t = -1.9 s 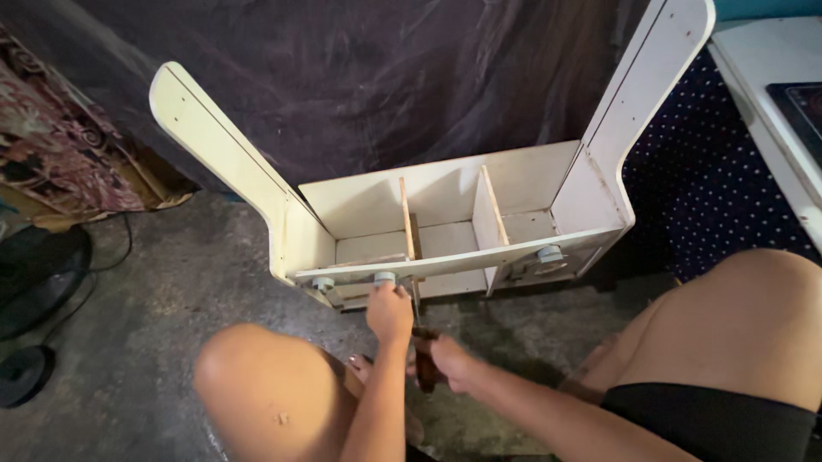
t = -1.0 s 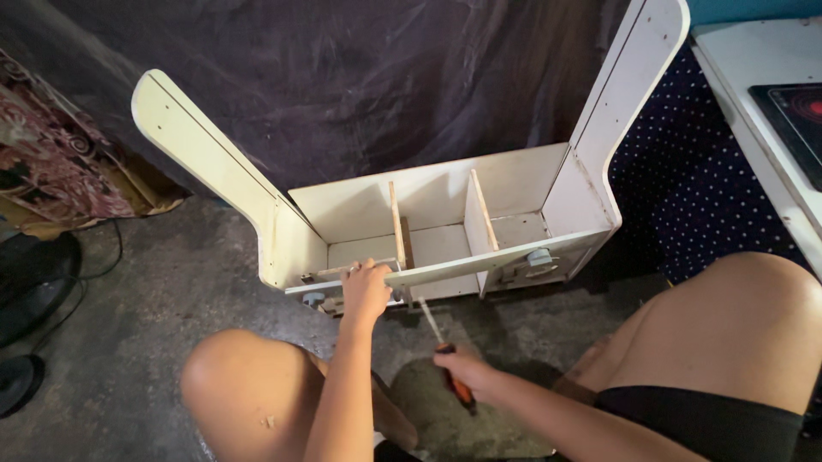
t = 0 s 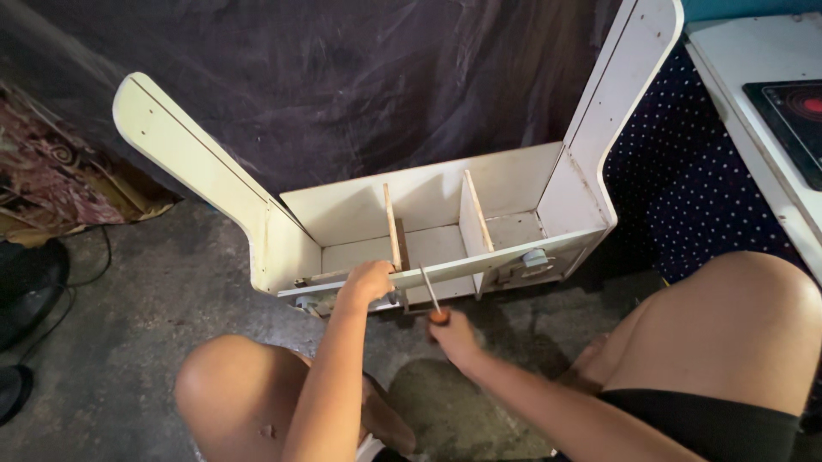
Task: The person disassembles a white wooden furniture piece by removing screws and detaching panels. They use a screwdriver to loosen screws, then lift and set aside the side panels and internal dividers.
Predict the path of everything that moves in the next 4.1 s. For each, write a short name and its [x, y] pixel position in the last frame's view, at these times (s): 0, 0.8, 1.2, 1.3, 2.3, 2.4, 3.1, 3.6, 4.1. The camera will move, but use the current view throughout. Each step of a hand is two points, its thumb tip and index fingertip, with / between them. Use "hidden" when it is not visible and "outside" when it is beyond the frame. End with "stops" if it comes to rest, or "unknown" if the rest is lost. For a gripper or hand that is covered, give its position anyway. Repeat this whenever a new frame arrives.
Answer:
orange and black screwdriver: [439, 316] [419, 288] [419, 293] [419, 293] [422, 298] [422, 297] [422, 295] [423, 298] [487, 266]
right hand: [429, 325]/[428, 323] [402, 285]/[403, 292] [402, 289]/[403, 290] [401, 289]/[402, 290] [405, 292]/[406, 296] [406, 292]/[406, 294] [402, 294]/[404, 299] [404, 299]/[407, 301] [463, 262]/[465, 265]

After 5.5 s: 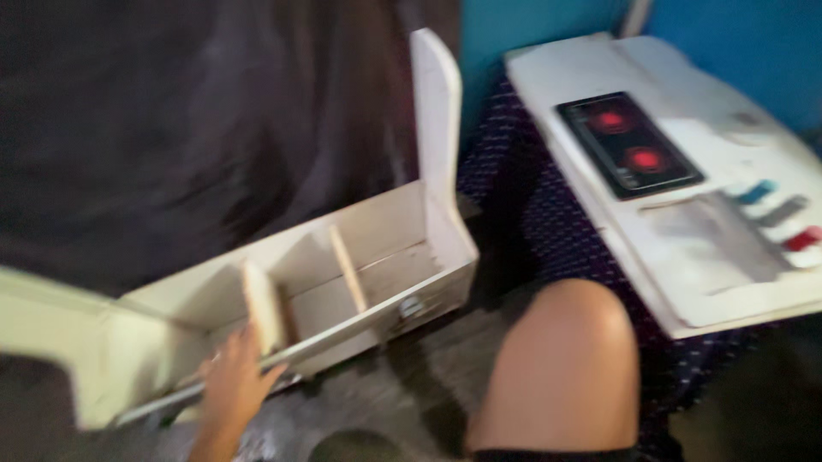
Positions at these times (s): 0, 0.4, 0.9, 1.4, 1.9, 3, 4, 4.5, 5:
orange and black screwdriver: hidden [436, 318] [394, 380] [391, 369] [392, 372] [388, 374] [386, 372] [392, 373] [383, 379]
left hand: [281, 367]/[251, 330] [337, 331]/[339, 288] [339, 318]/[342, 300] [340, 321]/[343, 299] [342, 318]/[344, 298] [333, 307]/[343, 298] stops
right hand: [695, 176]/[700, 175] [413, 293]/[419, 300] [391, 385]/[391, 399] [387, 372]/[390, 390] [386, 381]/[393, 372] [384, 386]/[389, 388] [380, 392]/[395, 386] [392, 378]/[407, 371] [385, 394]/[397, 386]

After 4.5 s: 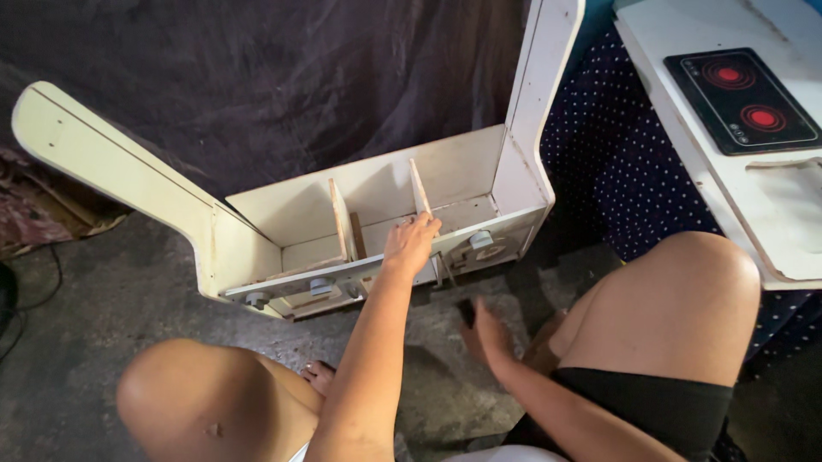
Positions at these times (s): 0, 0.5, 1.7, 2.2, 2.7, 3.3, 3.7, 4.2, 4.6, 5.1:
right hand: [467, 311]/[478, 310] [457, 326]/[467, 322] [462, 315]/[460, 328] [458, 319]/[464, 322] [459, 323]/[467, 319] [464, 323]/[467, 335] [463, 324]/[469, 331] [463, 321]/[460, 329] [459, 323]/[467, 318] [459, 318]/[469, 321]

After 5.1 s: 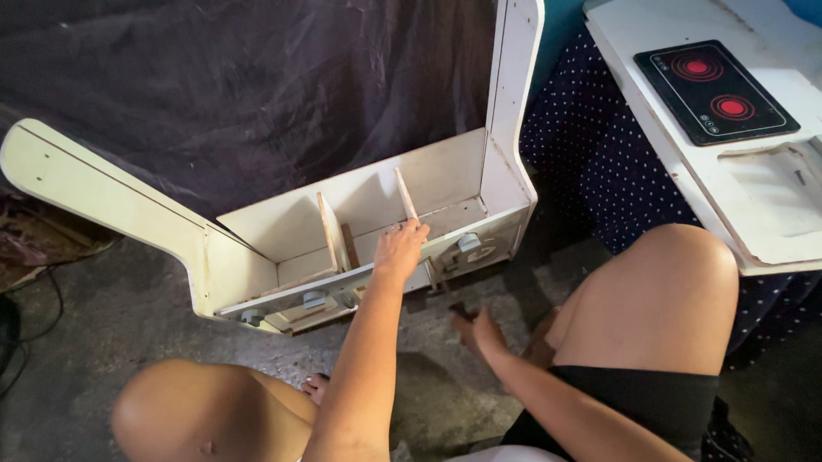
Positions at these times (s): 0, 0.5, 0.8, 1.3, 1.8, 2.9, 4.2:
left hand: [421, 242]/[422, 238] [420, 241]/[424, 236] [420, 240]/[424, 235] [420, 241]/[424, 232] [420, 241]/[423, 235] [446, 276]/[438, 285] [450, 270]/[444, 276]

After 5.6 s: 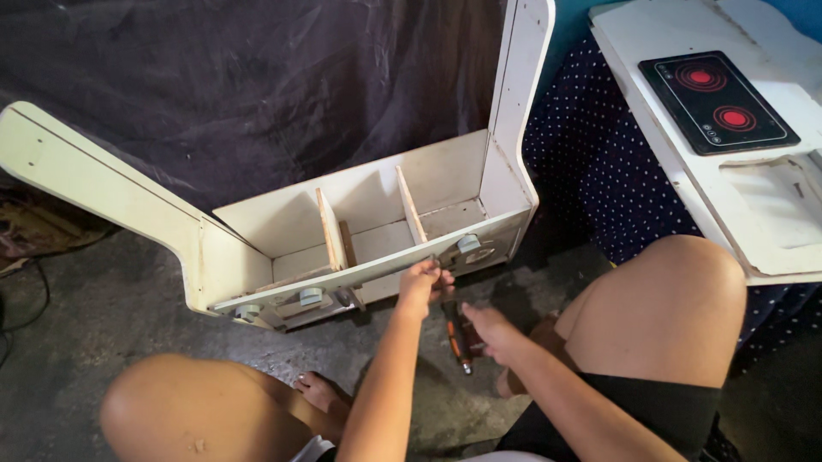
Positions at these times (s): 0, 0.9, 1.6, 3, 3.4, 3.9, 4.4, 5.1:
orange and black screwdriver: [451, 317] [465, 314] [469, 313] [514, 264] [630, 182] outside outside [782, 100]
left hand: [439, 271]/[442, 268] [433, 260]/[436, 266] [428, 264]/[438, 269] [475, 266]/[479, 269] [572, 179]/[585, 176] [535, 209]/[532, 205] [787, 138]/[792, 129] [531, 158]/[482, 145]
right hand: [464, 305]/[458, 325] [470, 309]/[467, 332] [473, 307]/[469, 328] [491, 268]/[489, 275] [597, 186]/[598, 187] outside outside [793, 95]/[747, 88]

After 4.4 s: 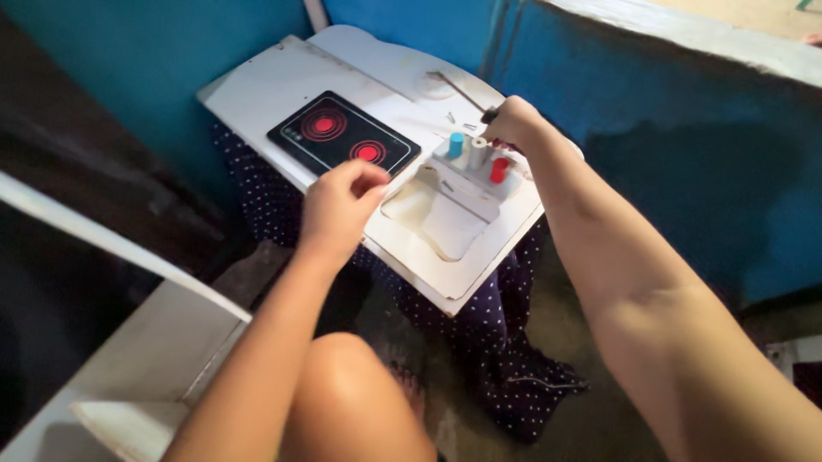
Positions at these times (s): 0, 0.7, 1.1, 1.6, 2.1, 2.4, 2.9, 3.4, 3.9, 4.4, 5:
orange and black screwdriver: [492, 115] [337, 179] [325, 277] [314, 290] [225, 267] [209, 328] outside outside outside outside outside
white wooden toy kitchen cabinet: [161, 391] [161, 391] [161, 391] [161, 391] outside outside outside outside outside outside outside
left hand: [382, 190]/[382, 179] [248, 269]/[185, 290] [264, 306]/[232, 295] [236, 315]/[216, 300] [147, 358]/[123, 332] [73, 416]/[58, 371] outside outside outside outside outside
right hand: [482, 141]/[494, 141] [329, 182]/[311, 175] [325, 278]/[323, 276] [354, 294]/[313, 284] [280, 259]/[240, 256] [216, 299]/[220, 310] [46, 451]/outside outside outside outside outside

